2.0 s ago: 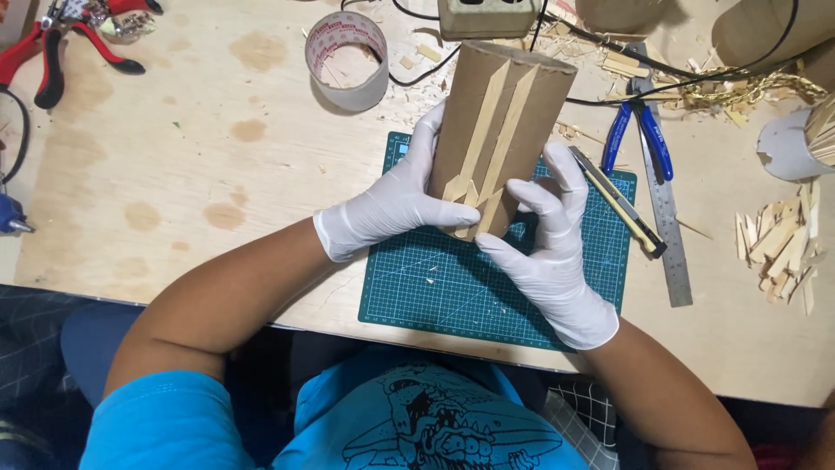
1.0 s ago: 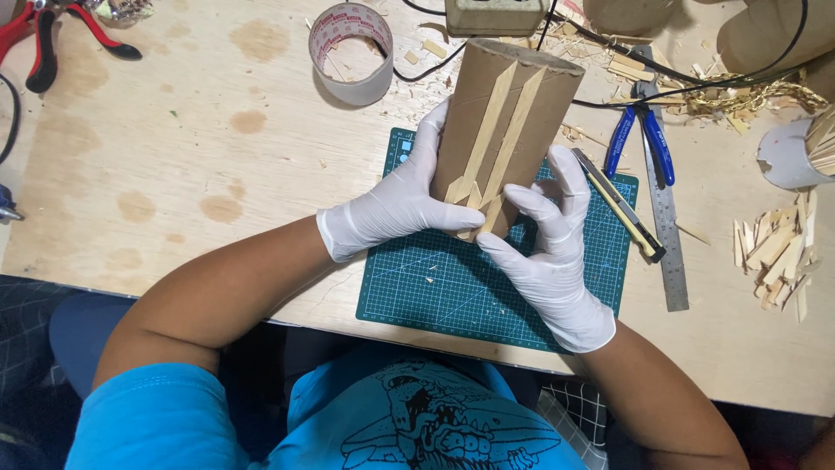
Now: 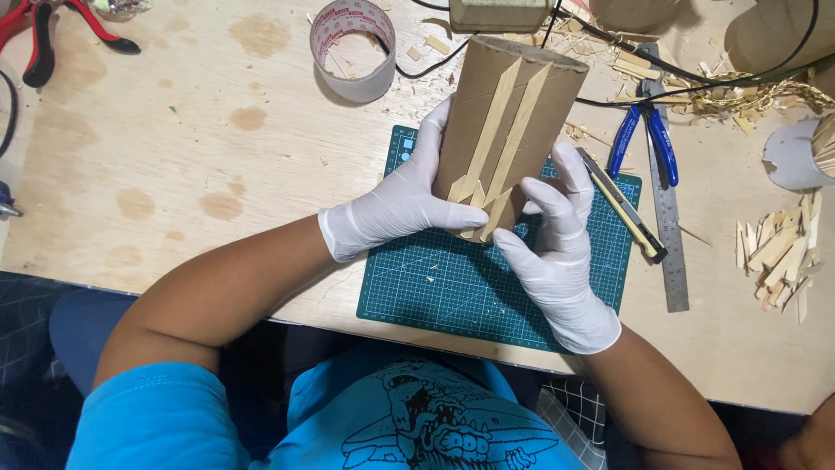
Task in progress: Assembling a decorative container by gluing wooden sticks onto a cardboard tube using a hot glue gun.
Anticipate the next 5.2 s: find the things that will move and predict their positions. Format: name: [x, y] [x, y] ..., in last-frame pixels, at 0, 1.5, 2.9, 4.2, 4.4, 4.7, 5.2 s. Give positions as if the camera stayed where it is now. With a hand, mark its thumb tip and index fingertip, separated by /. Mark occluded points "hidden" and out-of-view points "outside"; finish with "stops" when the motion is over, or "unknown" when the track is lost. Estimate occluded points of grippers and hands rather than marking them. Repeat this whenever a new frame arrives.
cardboard tube decorated with wooden stick pattern: [506, 134] [497, 147] [504, 121] stops
left hand: [486, 216]/[463, 97] [487, 223]/[454, 96] [452, 113]/[463, 87] [443, 167]/[501, 174] [465, 167]/[537, 174] [497, 173]/[563, 187] [486, 176]/[557, 190]
right hand: [497, 232]/[522, 188] [484, 241]/[506, 194] [506, 196]/[553, 121] outside outside outside outside

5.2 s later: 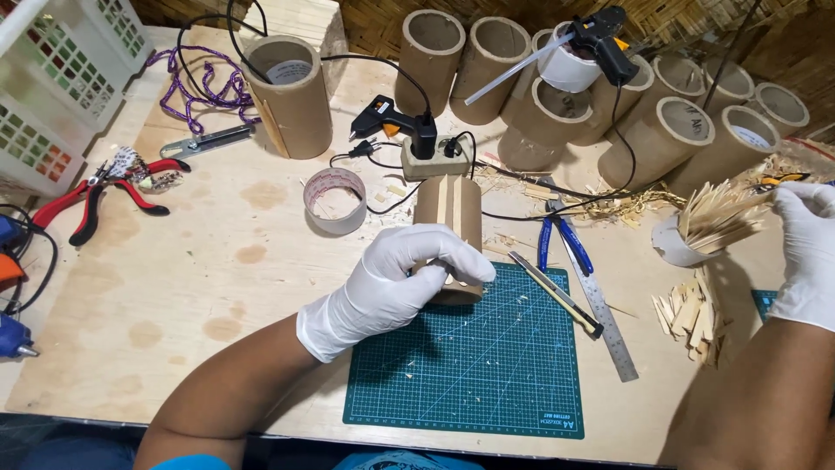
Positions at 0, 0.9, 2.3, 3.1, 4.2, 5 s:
long pointed wooden stick: [749, 198] [525, 258] [457, 213] [472, 215] [473, 217] [475, 226]
black hot glue gun with long glue stick: [603, 39] [603, 39] [601, 32] [616, 124] [555, 220] [575, 229]
left hand: [436, 274]/[481, 278] [499, 288]/[521, 297] [458, 222]/[453, 254] [477, 241]/[453, 261] [480, 247]/[477, 261] [474, 252]/[507, 263]
right hand: [777, 192]/[781, 185] [562, 214]/[555, 202] [609, 67]/[631, 23] [631, 178]/[608, 137] [544, 246]/[539, 217] [550, 253]/[553, 235]

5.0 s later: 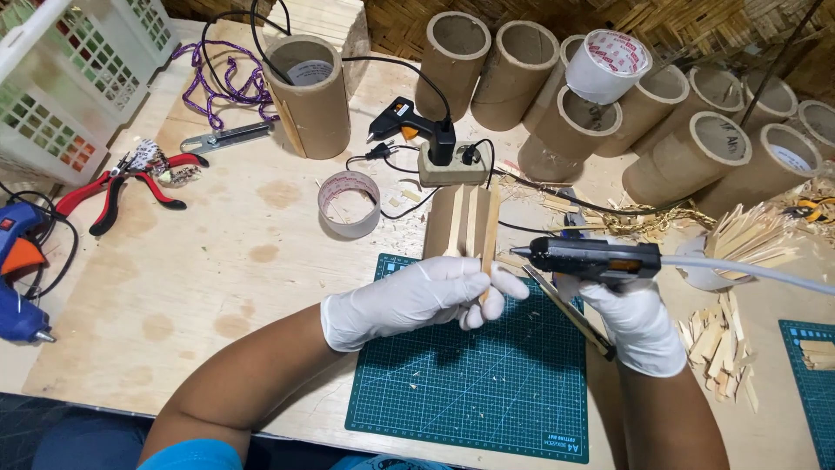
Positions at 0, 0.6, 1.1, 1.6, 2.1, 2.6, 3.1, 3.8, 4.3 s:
long pointed wooden stick: [489, 245] [498, 252] [500, 252] [503, 254] [501, 255] [501, 254] [500, 258] stops
black hot glue gun with long glue stick: [595, 261] [596, 292] [593, 293] [593, 294] [591, 296] [593, 295] [593, 297] [596, 289] [595, 284]
left hand: [486, 273]/[520, 286] [485, 301]/[497, 333] [484, 302]/[507, 328] [485, 303]/[524, 320] [483, 303]/[519, 323] [482, 306]/[513, 328] [482, 305]/[510, 327] [484, 304]/[522, 322] [487, 304]/[523, 324]
right hand: [566, 277]/[571, 259] [587, 312]/[592, 291] [606, 312]/[603, 278] [630, 287]/[609, 275] [621, 296]/[603, 286] [578, 312]/[584, 295] [575, 312]/[582, 294] [584, 309]/[594, 282] [583, 305]/[593, 283]

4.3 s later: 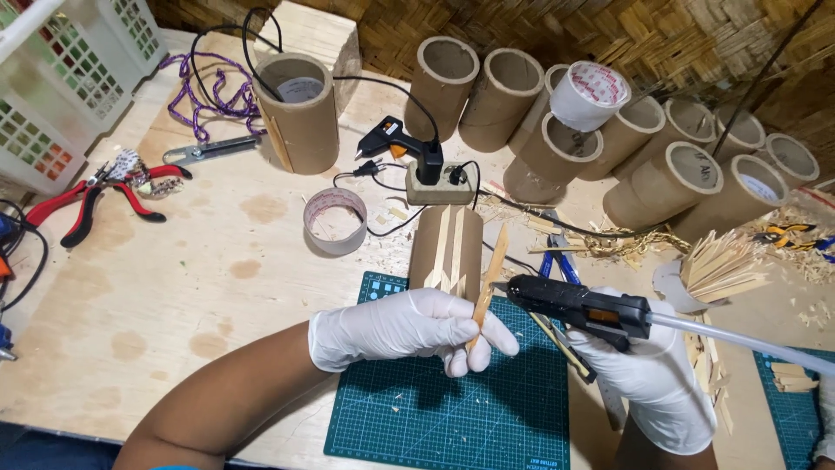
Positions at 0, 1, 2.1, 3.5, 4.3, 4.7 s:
long pointed wooden stick: [489, 285] [490, 288] [443, 220] [532, 312] [505, 276] [495, 293]
black hot glue gun with long glue stick: [579, 307] [570, 310] [631, 82] [635, 90] stops
left hand: [475, 328]/[511, 347] [469, 328]/[510, 354] [461, 266]/[484, 260] [461, 289]/[463, 251] [451, 249]/[416, 201] [467, 274]/[425, 199]
right hand: [568, 327]/[578, 305] [552, 324]/[561, 285] [623, 104]/[648, 96] [577, 271]/[575, 273] [516, 230]/[508, 229] [509, 245]/[506, 246]

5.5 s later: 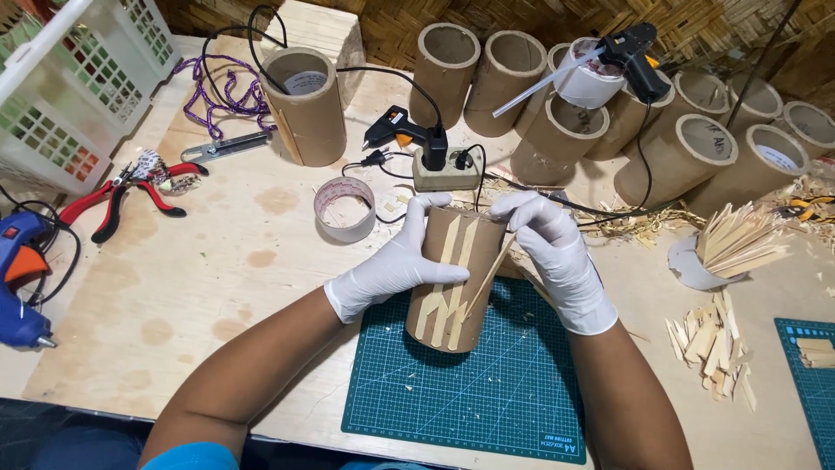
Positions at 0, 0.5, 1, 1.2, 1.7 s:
left hand: [472, 280]/[448, 202] [471, 285]/[449, 203] [472, 292]/[456, 205] [469, 289]/[461, 207] [464, 284]/[468, 213]

